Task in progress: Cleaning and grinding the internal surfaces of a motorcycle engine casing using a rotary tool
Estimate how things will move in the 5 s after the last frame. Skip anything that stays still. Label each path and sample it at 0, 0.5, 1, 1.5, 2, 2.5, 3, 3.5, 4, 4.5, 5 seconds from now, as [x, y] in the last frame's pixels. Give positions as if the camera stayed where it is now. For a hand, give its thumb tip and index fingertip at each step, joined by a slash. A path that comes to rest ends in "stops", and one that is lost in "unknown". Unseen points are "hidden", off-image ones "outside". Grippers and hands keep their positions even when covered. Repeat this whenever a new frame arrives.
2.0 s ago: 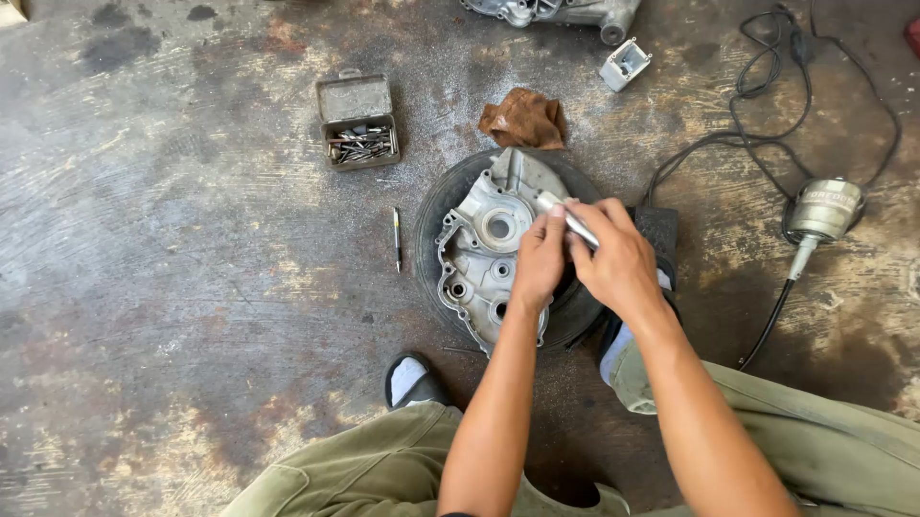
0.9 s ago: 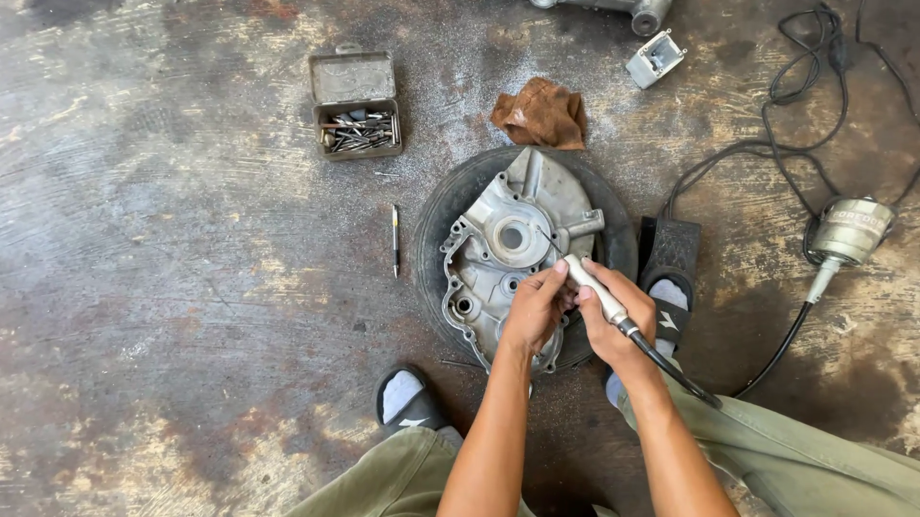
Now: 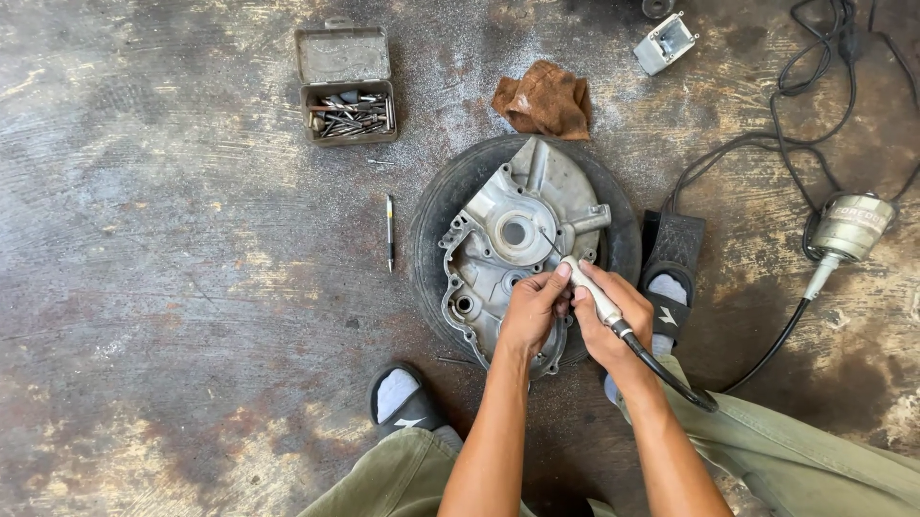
silver rotary tool handpiece: [591, 290] [591, 288] [593, 286] [593, 284] [592, 280] [595, 275] stops
left hand: [564, 267]/[567, 291] [564, 265]/[568, 291] [567, 263]/[571, 290] [566, 261]/[571, 287] [565, 257]/[571, 284] [567, 253]/[573, 282] stops
right hand: [582, 287]/[579, 264] [581, 286]/[577, 264] [584, 282]/[579, 260] [584, 277]/[578, 254] [584, 273]/[579, 251] [586, 271]/[580, 250] stops

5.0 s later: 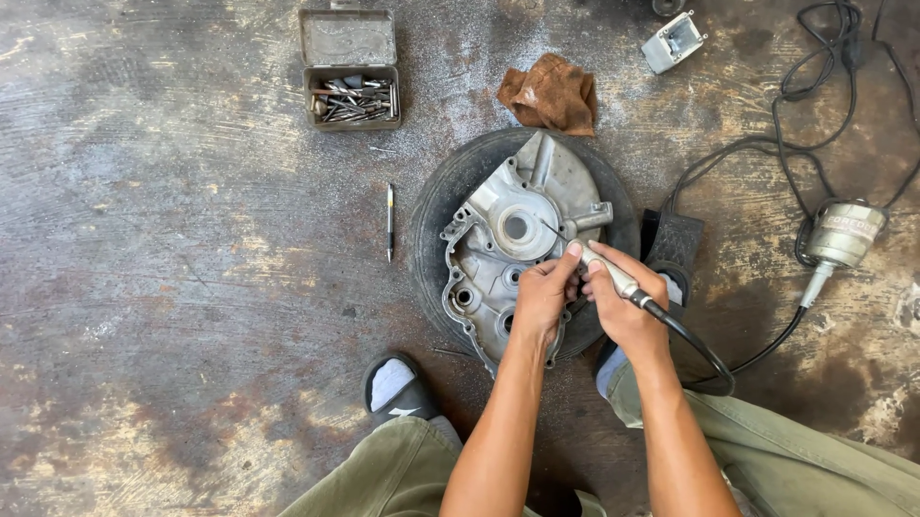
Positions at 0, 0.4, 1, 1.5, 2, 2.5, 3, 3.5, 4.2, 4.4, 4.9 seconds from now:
silver rotary tool handpiece: [604, 269] [599, 265] [621, 276] [600, 281] [587, 287] stops
left hand: [576, 248]/[578, 275] [570, 243]/[574, 273] [593, 251]/[591, 277] [576, 255]/[573, 283] [566, 257]/[564, 284] stops
right hand: [599, 267]/[594, 245] [592, 263]/[589, 242] [613, 269]/[607, 248] [597, 273]/[592, 252] [578, 280]/[575, 257] stops

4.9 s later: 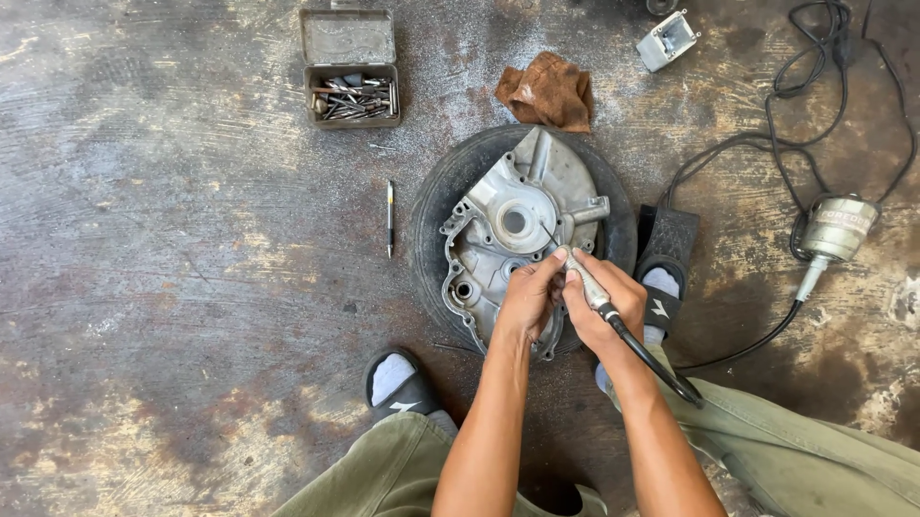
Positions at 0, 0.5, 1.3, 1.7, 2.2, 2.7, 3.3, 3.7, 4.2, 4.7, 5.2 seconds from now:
silver rotary tool handpiece: [584, 277] [578, 281] [578, 279] [596, 272] [634, 263] [650, 271] [632, 269] [626, 263] [610, 261] [605, 260] [598, 243]
grey aluminum engine casing half: [513, 247] [513, 247] [513, 247] [513, 247] [516, 246] [508, 253] [511, 255] [506, 248] [491, 243] stops
left hand: [562, 252]/[563, 274] [560, 248]/[562, 270] [561, 248]/[560, 271] [569, 243]/[570, 266] [485, 215]/[431, 194] [489, 226]/[435, 220] [478, 252]/[422, 257] [468, 244]/[419, 250] [458, 241]/[415, 246] [461, 241]/[415, 236] [462, 239]/[432, 215]
right hand: [575, 271]/[571, 249] [567, 272]/[565, 251] [567, 274]/[566, 252] [593, 269]/[599, 238] [630, 262]/[641, 235] [650, 266]/[653, 243] [619, 261]/[631, 241] [612, 256]/[618, 238] [601, 252]/[599, 232] [591, 254]/[595, 231] [576, 236]/[581, 223]

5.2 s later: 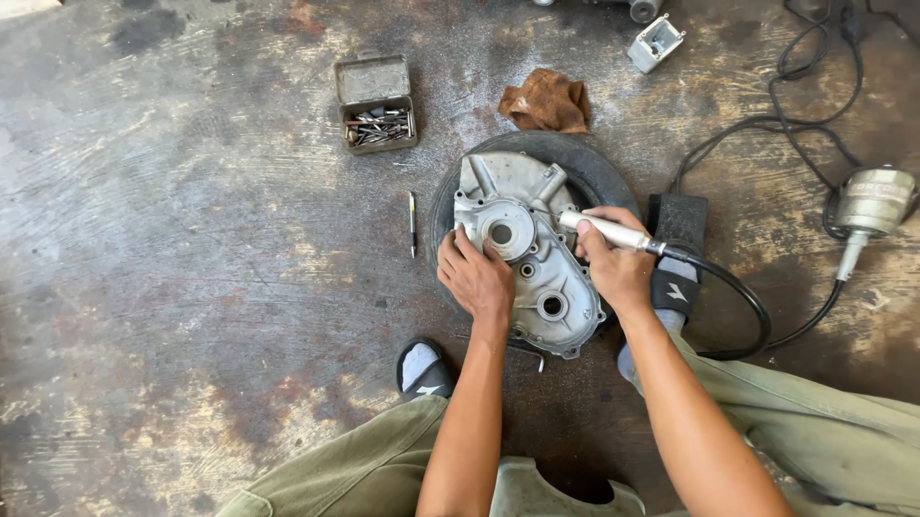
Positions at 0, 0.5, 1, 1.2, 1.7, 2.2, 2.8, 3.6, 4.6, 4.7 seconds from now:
silver rotary tool handpiece: [605, 230] [575, 226] [572, 238] [569, 238] stops
left hand: [488, 244]/[460, 225] [540, 234]/[501, 244] [539, 233]/[503, 245] [540, 237]/[503, 246] stops
right hand: [583, 226]/[587, 214] [541, 228]/[547, 207] [545, 228]/[547, 219] stops

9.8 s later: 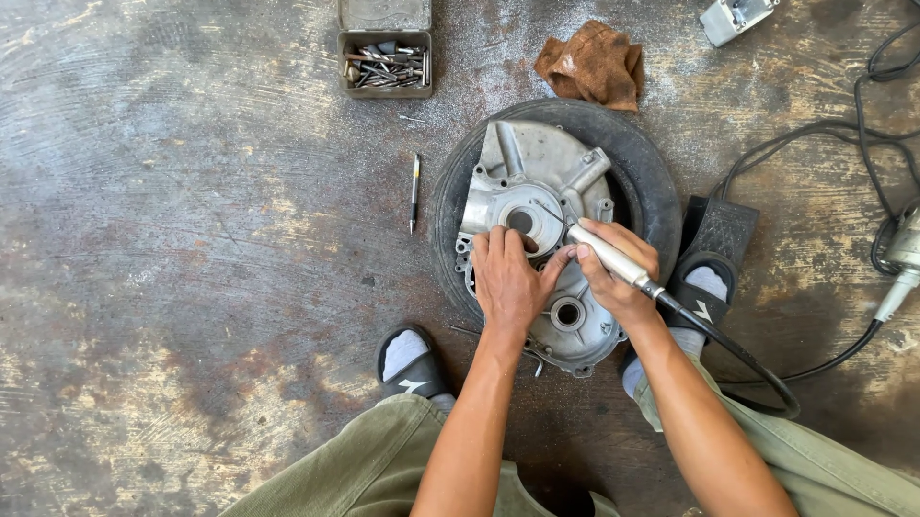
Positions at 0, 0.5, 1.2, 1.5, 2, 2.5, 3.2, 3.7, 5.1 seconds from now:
left hand: [577, 251]/[530, 252] [577, 251]/[529, 252] [576, 251]/[530, 252] [577, 252]/[530, 252] [575, 250]/[528, 253] [572, 251]/[529, 252] [572, 250]/[528, 253] [572, 250]/[527, 252] [515, 246]/[504, 237]
right hand: [580, 242]/[579, 226] [582, 241]/[583, 227] [580, 241]/[582, 226] [579, 240]/[580, 227] [579, 240]/[580, 225] [576, 238]/[578, 224] [575, 239]/[577, 224] [575, 238]/[576, 224] [602, 249]/[598, 231]

